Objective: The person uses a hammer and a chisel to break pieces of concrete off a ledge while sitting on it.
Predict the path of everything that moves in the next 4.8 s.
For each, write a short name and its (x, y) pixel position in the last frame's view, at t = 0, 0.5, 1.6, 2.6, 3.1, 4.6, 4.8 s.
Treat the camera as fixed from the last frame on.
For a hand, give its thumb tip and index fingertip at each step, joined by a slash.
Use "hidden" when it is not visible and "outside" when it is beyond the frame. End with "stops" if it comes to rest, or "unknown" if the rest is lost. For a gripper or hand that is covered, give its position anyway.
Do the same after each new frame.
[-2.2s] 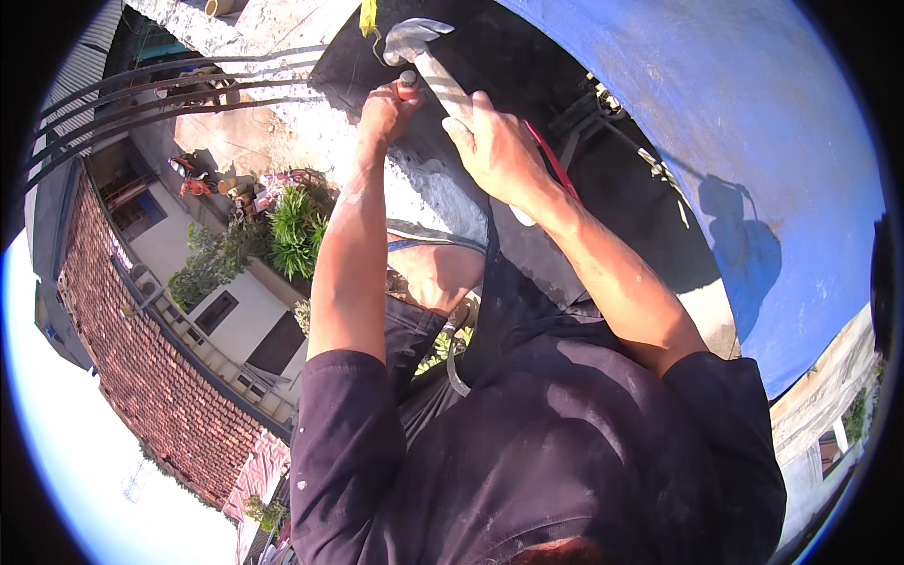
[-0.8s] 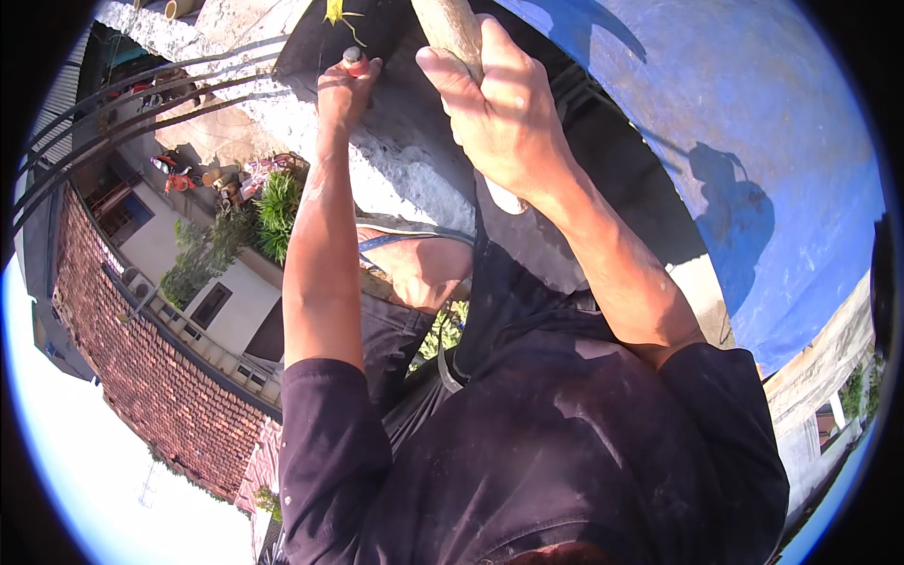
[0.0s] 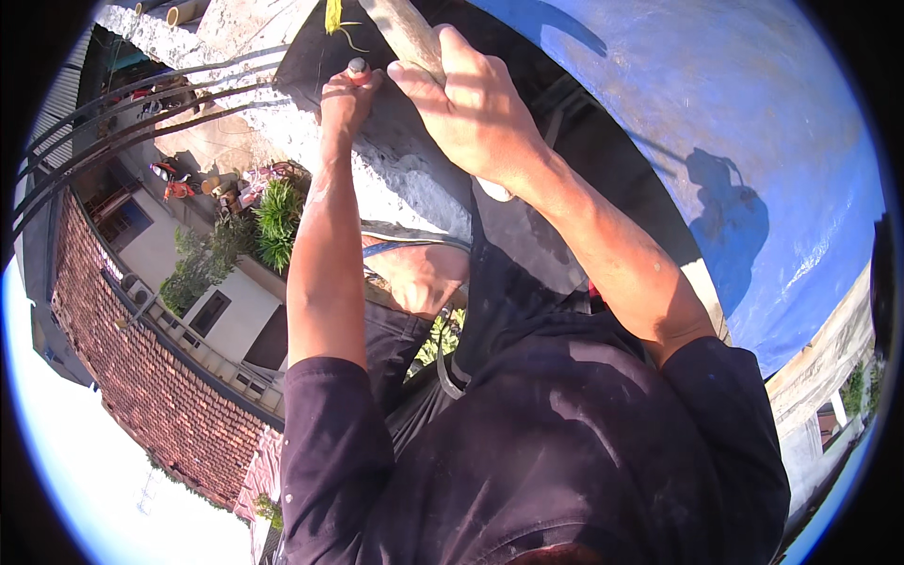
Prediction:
claw hammer with pale handle: (420, 51) (415, 83) (408, 101) (424, 78) (468, 64) (447, 88) (504, 101)
steel chisel with red grip: (359, 81) (362, 78) (358, 93) (370, 96) (364, 92) (378, 92) (336, 75)
left hand: (382, 75)/(366, 80) (387, 76)/(372, 78) (375, 88)/(355, 89) (388, 90)/(369, 88) (388, 88)/(362, 87) (396, 89)/(374, 90) (351, 58)/(352, 61)
right hand: (397, 87)/(416, 76) (411, 107)/(435, 104) (408, 122)/(430, 119) (407, 103)/(427, 100) (445, 80)/(467, 85) (434, 103)/(451, 115) (485, 122)/(501, 133)

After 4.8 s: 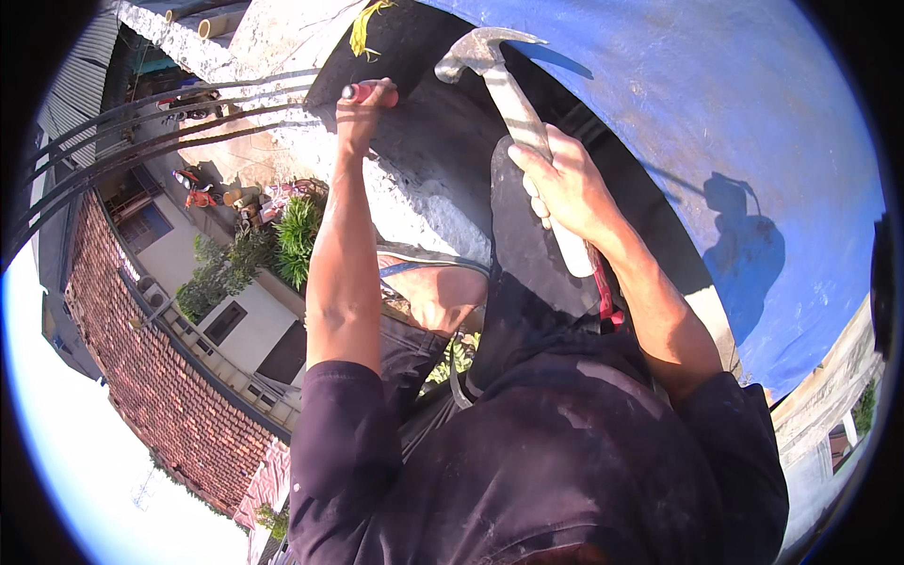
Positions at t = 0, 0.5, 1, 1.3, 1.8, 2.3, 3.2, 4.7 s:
claw hammer with pale handle: (528, 131) (506, 153) (466, 142) (467, 136) (527, 142) (525, 178) (539, 175) (451, 155)
steel chisel with red grip: (373, 95) (375, 120) (381, 129) (386, 129) (348, 144) (396, 138) (363, 104) (363, 190)
left hand: (388, 80)/(388, 83) (402, 113)/(392, 120) (409, 126)/(398, 127) (411, 126)/(399, 126) (326, 125)/(342, 123) (405, 119)/(396, 129) (360, 79)/(367, 88) (319, 211)/(340, 200)
right hand: (511, 150)/(525, 161) (497, 181)/(517, 183) (455, 179)/(480, 163) (453, 171)/(475, 156) (514, 166)/(522, 168) (515, 201)/(534, 213) (524, 192)/(544, 198) (445, 166)/(461, 168)

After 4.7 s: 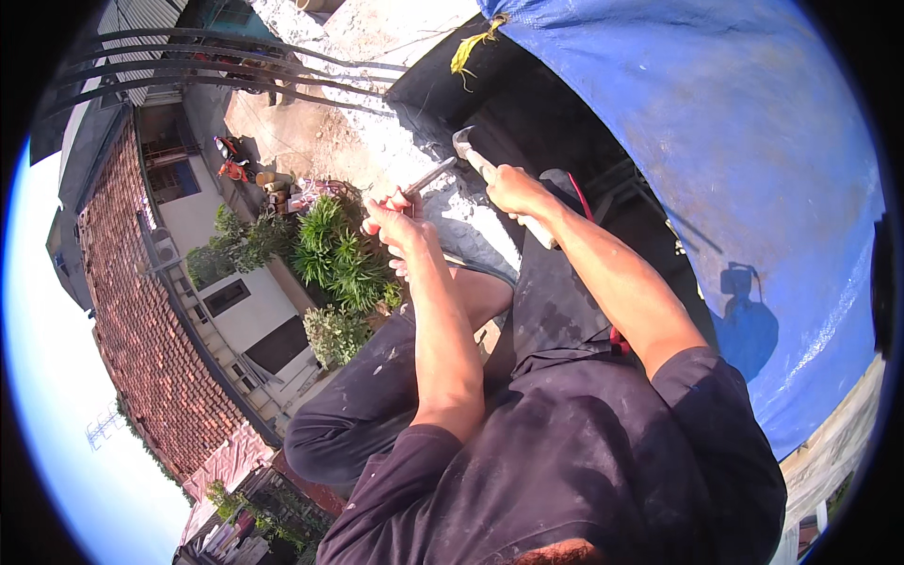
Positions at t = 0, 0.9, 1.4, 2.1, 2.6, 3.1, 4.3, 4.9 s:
claw hammer with pale handle: (494, 178) (499, 159) (536, 174) (633, 241) (624, 240) (632, 257) (593, 248) (610, 245)
steel chisel with red grip: (408, 192) (403, 217) (450, 224) (473, 196) (468, 188) (455, 196) (499, 212) (497, 197)
left hand: (363, 202)/(385, 197) (353, 215)/(370, 214) (424, 193)/(434, 198) (467, 181)/(479, 191) (461, 174)/(470, 186) (451, 178)/(444, 178) (520, 198)/(508, 200) (514, 188)/(501, 191)
right hand: (488, 186)/(501, 192) (494, 168)/(504, 170) (532, 190)/(548, 181) (613, 227)/(621, 232) (608, 237)/(615, 244) (617, 262)/(624, 270) (579, 258)/(594, 269) (595, 251)/(607, 263)

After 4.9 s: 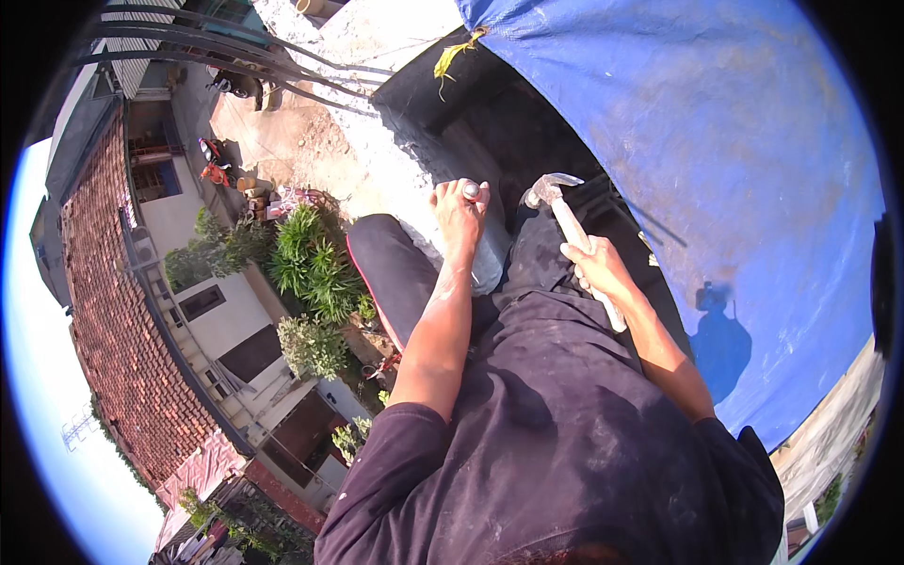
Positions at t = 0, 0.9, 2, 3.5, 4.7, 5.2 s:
claw hammer with pale handle: (578, 242) (552, 191) (501, 149) (501, 139) (517, 130) (495, 149)
steel chisel with red grip: (470, 196) (437, 133) (432, 149) (432, 139) (433, 148) (434, 151)
left hand: (487, 188)/(475, 191) (461, 136)/(445, 135) (450, 151)/(434, 147) stops
right hand: (563, 247)/(575, 259) (540, 197)/(551, 213) (491, 167)/(506, 160) (489, 150)/(500, 149) (513, 139)/(526, 143) (489, 156)/(502, 153)

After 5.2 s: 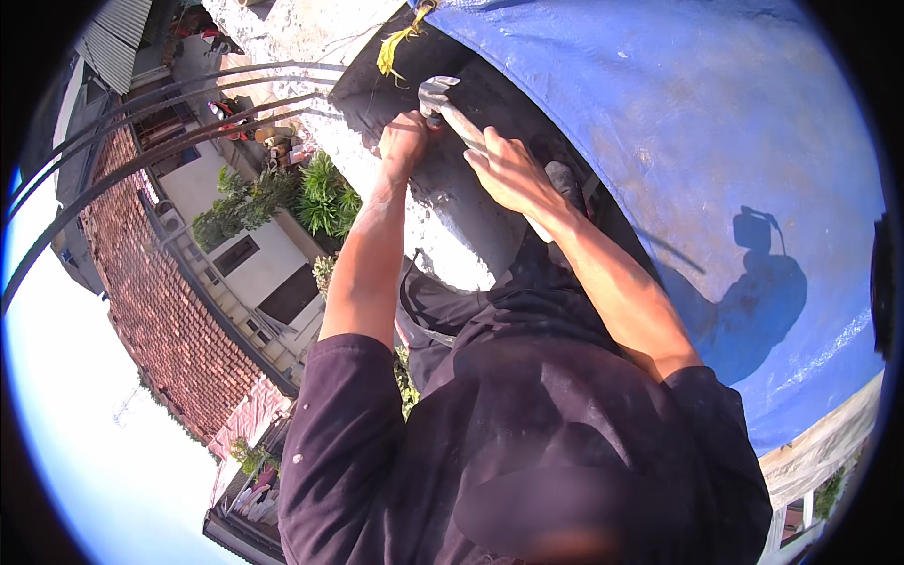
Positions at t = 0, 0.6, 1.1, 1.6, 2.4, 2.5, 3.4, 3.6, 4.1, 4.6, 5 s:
claw hammer with pale handle: (479, 145) (485, 155) (506, 149) (510, 132) (521, 150) (520, 153) (495, 154) (504, 140) (501, 153) (525, 148) (511, 137)
steel chisel with red grip: (422, 130) (426, 129) (420, 120) (431, 126) (436, 118) (436, 125) (434, 137) (436, 139) (438, 138) (421, 123) (419, 132)
left hand: (441, 125)/(425, 124) (443, 126)/(422, 123) (442, 117)/(427, 117) (443, 122)/(428, 126) (448, 117)/(435, 118) (450, 127)/(436, 126) (453, 139)/(437, 137) (452, 140)/(439, 139) (452, 139)/(437, 138) (438, 119)/(427, 122) (441, 133)/(427, 133)
right hand: (471, 157)/(488, 148) (480, 163)/(482, 154) (495, 174)/(505, 160) (492, 154)/(498, 140) (510, 165)/(526, 161) (510, 171)/(523, 166) (488, 164)/(506, 163) (488, 166)/(505, 161) (493, 164)/(510, 161) (515, 166)/(536, 169) (499, 159)/(521, 160)

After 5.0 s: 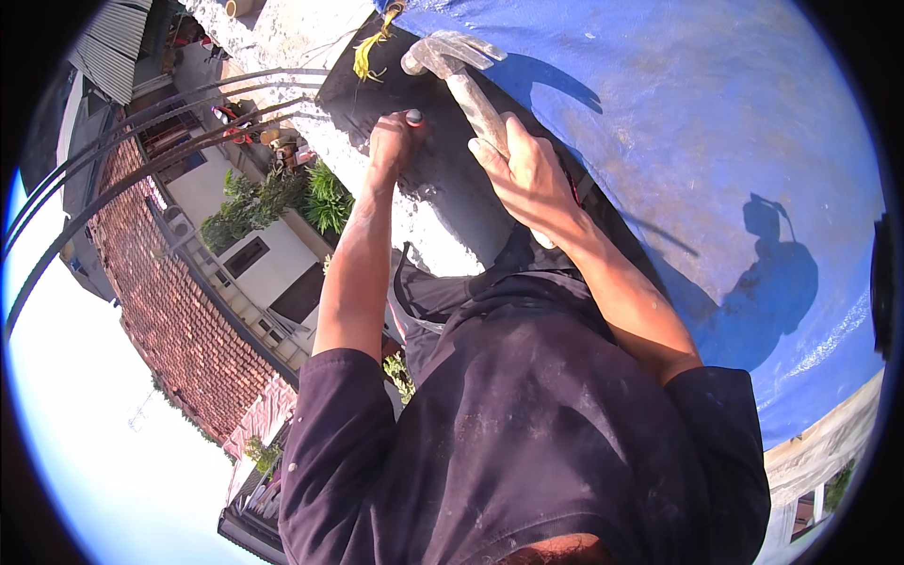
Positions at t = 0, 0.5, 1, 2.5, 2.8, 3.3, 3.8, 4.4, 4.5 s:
claw hammer with pale handle: (489, 126) (482, 147) (494, 140) (485, 135) (474, 149) (467, 141) (474, 138) stops
steel chisel with red grip: (410, 127) (417, 134) (433, 127) (418, 121) (422, 127) (422, 134) (422, 130) (418, 137) (423, 129)
left hand: (431, 127)/(418, 127) (436, 134)/(426, 133) (450, 123)/(435, 124) (433, 115)/(425, 114) (438, 123)/(431, 120) (437, 129)/(424, 128) (430, 126)/(423, 130) (421, 127)/(418, 128) (424, 123)/(420, 127)
right hand: (476, 148)/(501, 147) (469, 172)/(484, 157) (480, 155)/(498, 152) (476, 149)/(501, 151) (463, 163)/(481, 158) (460, 153)/(477, 147) (463, 163)/(474, 155) (463, 166)/(472, 155) (464, 160)/(481, 153)

